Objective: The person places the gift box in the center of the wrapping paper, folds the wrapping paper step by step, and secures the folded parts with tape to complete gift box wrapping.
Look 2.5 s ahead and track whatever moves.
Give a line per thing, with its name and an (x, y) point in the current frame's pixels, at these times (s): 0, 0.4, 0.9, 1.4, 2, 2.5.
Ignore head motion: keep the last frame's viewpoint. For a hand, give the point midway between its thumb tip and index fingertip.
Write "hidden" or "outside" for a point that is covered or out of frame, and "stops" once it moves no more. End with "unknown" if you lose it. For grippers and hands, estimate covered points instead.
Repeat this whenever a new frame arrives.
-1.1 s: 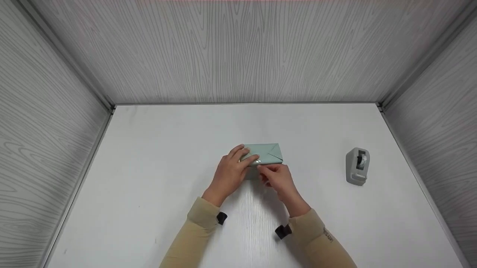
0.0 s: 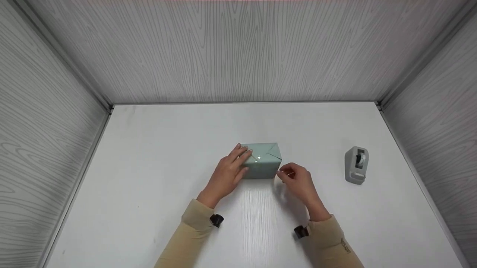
right hand: (275, 168) (275, 160) (272, 159) (273, 159) (272, 159) (270, 157)

